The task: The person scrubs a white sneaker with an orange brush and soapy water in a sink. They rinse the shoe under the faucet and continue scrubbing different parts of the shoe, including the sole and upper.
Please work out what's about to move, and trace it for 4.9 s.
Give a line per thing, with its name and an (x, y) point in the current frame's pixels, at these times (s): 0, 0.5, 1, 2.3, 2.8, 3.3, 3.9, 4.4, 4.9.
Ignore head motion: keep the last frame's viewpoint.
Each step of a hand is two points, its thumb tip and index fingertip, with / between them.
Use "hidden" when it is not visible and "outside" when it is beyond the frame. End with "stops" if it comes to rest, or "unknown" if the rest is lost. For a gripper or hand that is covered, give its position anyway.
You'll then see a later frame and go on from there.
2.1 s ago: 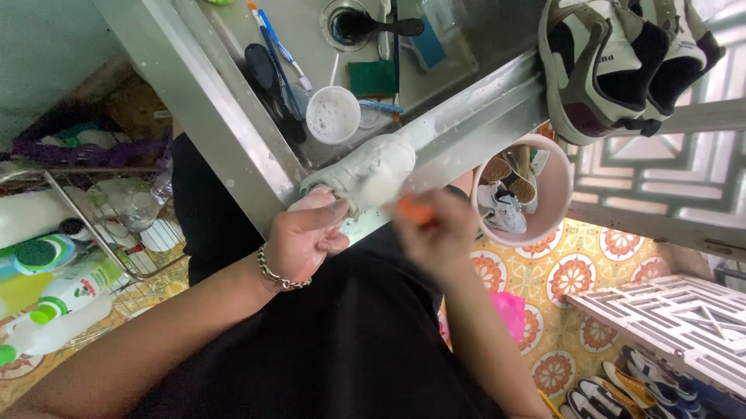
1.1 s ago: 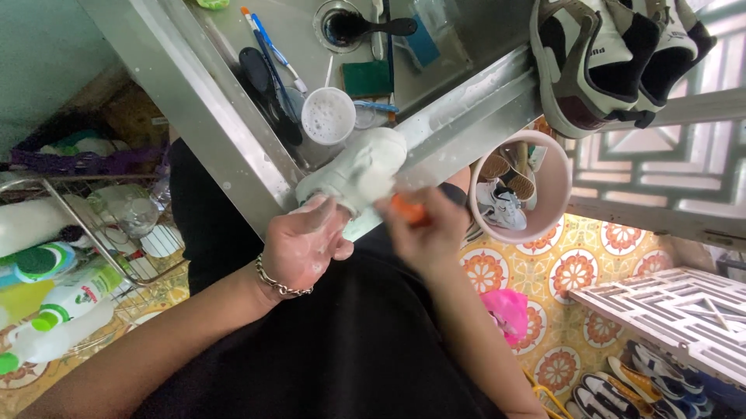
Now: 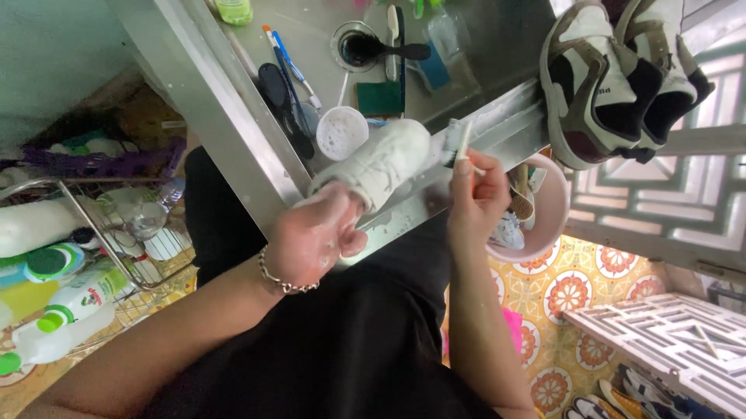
small white sneaker: (375, 165) (348, 183) (366, 189) (335, 107) (345, 109) (280, 37) (326, 67) (336, 75) (338, 78)
orange-handled scrub brush: (462, 151) (399, 165) (448, 145) (380, 139) (382, 118) (466, 118) (366, 148) (344, 150) (343, 144)
white insole: hidden hidden hidden hidden hidden (412, 108) (365, 86) stops
left hand: (365, 199)/(361, 211) (372, 242)/(343, 228) (340, 205)/(270, 142) (334, 106)/(341, 90) (345, 106)/(339, 86) (239, 21)/(261, 22) (310, 48)/(326, 45) (329, 59)/(332, 58) (328, 68)/(329, 60)
right hand: (465, 161)/(464, 154) (401, 190)/(389, 169) (444, 191)/(418, 154) (343, 154)/(364, 145) (333, 128)/(359, 129) (438, 130)/(442, 130) (361, 158)/(365, 142) (351, 156)/(349, 150) (341, 153)/(342, 147)

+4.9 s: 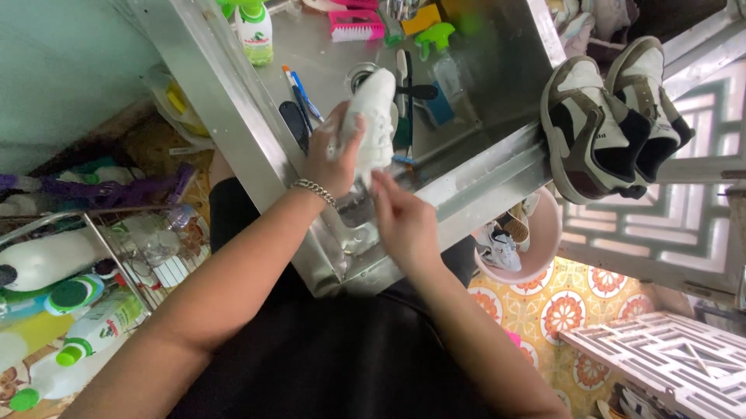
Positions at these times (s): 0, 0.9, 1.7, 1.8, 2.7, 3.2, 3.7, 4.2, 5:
small white sneaker: (371, 122) (372, 121) (372, 191) (372, 212) (364, 224) (365, 223) (353, 100) (332, 65) (332, 65)
orange-handled scrub brush: (372, 180) (390, 181) (417, 185) (409, 193) (397, 260) (393, 265) (487, 141) (460, 89) (366, 173)
white insole: (394, 119) (394, 119) (394, 119) (394, 119) (394, 119) (394, 119) (394, 119) (377, 132) (341, 114)
left hand: (365, 116)/(360, 104) (368, 121)/(369, 112) (353, 189)/(317, 146) (360, 216)/(360, 193) (356, 239)/(358, 250) (354, 239)/(358, 251) (350, 122)/(358, 112) (381, 121)/(369, 96) (312, 148)/(299, 122)
right hand: (371, 189)/(370, 183) (396, 158)/(385, 183) (400, 211)/(399, 204) (397, 223)/(396, 213) (394, 269)/(403, 265) (390, 276)/(402, 275) (476, 154)/(497, 143) (453, 104)/(465, 88) (368, 184)/(371, 173)

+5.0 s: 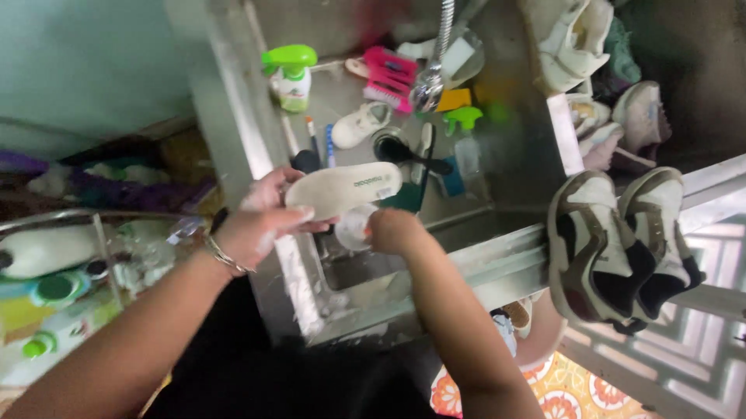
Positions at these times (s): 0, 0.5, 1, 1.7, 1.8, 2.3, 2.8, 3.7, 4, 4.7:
orange-handled scrub brush: (368, 232) (419, 297) (398, 306) (428, 293) (398, 306) (449, 286) (394, 309) (437, 283) (425, 288) (436, 287)
white insole: (344, 190) (372, 292) (366, 285) (384, 282) (387, 279) (390, 279) (396, 277) (387, 281) stops
left hand: (311, 212)/(307, 184) (345, 317)/(369, 301) (351, 313)/(371, 301) (354, 312)/(370, 303) (354, 312)/(368, 305) (356, 315)/(371, 305) (355, 311)/(368, 309) (351, 314)/(367, 310) stops
right hand: (368, 243)/(374, 232) (416, 317)/(416, 290) (392, 316)/(403, 307) (425, 304)/(437, 295) (389, 315)/(400, 307) (446, 292)/(457, 289) (385, 317)/(396, 311) (434, 294)/(447, 287) (419, 298)/(435, 288) (431, 297)/(444, 285)

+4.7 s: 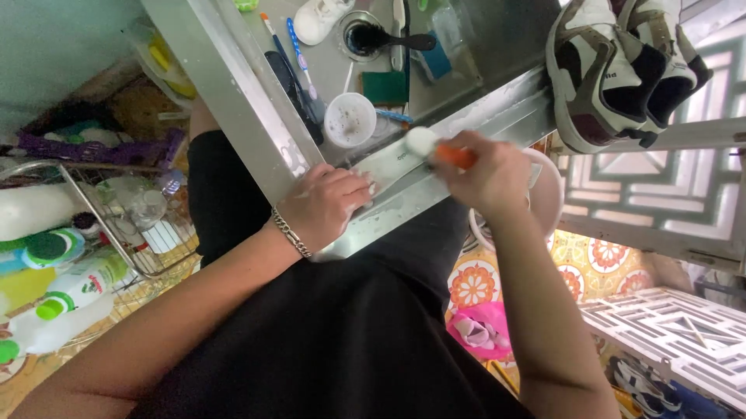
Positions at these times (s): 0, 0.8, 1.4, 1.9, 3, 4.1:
orange-handled scrub brush: (441, 150) (441, 148) (440, 149) (480, 121) (459, 130) (456, 134)
white insole: (382, 166) (391, 160) (386, 164) (390, 159) (400, 172) (409, 155)
left hand: (360, 195)/(371, 195) (356, 195)/(371, 195) (356, 195)/(368, 196) (362, 192)/(365, 197) (374, 198)/(369, 156) (375, 195)/(397, 174)
right hand: (437, 161)/(448, 146) (435, 163)/(448, 153) (438, 162)/(449, 149) (474, 132)/(491, 127) (430, 155)/(451, 151) (448, 145)/(467, 138)

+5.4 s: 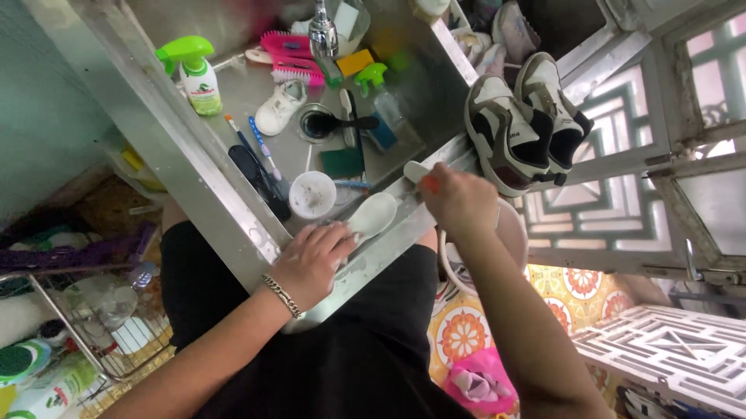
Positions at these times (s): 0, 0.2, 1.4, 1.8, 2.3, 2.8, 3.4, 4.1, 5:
orange-handled scrub brush: (424, 178) (381, 224) (386, 210) (411, 189) (387, 212) (402, 195) (412, 184) hidden (399, 210)
white insole: (366, 221) (362, 220) (363, 213) (367, 218) (363, 215) (364, 214) (362, 215) (350, 224) (361, 218)
left hand: (341, 257)/(358, 241) (341, 254)/(357, 239) (337, 252)/(355, 241) (334, 253)/(352, 246) (336, 250)/(354, 244) (336, 249)/(351, 244) (338, 248)/(341, 250) (328, 246)/(334, 249) (336, 246)/(340, 228)
right hand: (425, 189)/(436, 182) (389, 219)/(403, 209) (381, 219)/(393, 211) (404, 198)/(422, 192) (381, 222)/(397, 213) (394, 203)/(409, 197) (406, 193)/(425, 189) (332, 196)/(332, 196) (398, 221)/(404, 210)

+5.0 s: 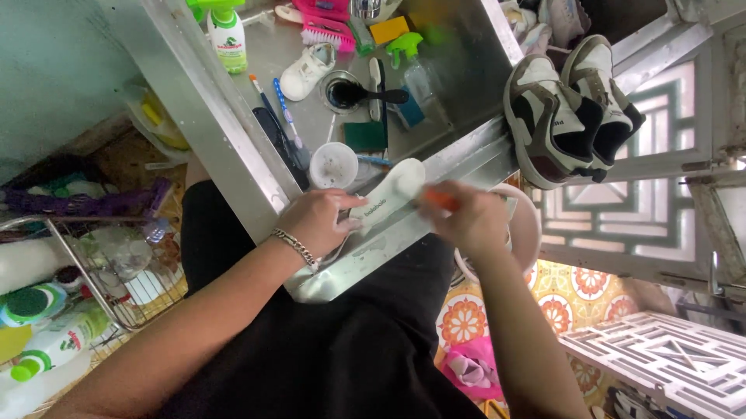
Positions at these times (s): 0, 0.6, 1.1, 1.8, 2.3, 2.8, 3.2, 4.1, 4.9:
orange-handled scrub brush: (428, 194) (410, 195) (436, 171) (343, 60) (343, 60) (343, 60) (343, 60) (343, 60) hidden
white insole: (386, 198) (387, 192) (392, 193) (390, 192) (376, 85) (367, 71) (359, 85) (389, 67) (388, 75)
left hand: (357, 224)/(363, 206) (353, 223)/(366, 210) (354, 223)/(364, 212) (375, 203)/(373, 188) (360, 69)/(345, 53) outside (360, 68)/(351, 68) (400, 36)/(376, 50) (396, 33)/(375, 33)
right hand: (425, 205)/(433, 195) (405, 204)/(414, 197) (431, 181)/(443, 172) (412, 126)/(418, 112) (375, 87)/(377, 92) (373, 72)/(373, 55) (364, 79)/(366, 67) (378, 94)/(374, 93) (370, 60)/(369, 66)

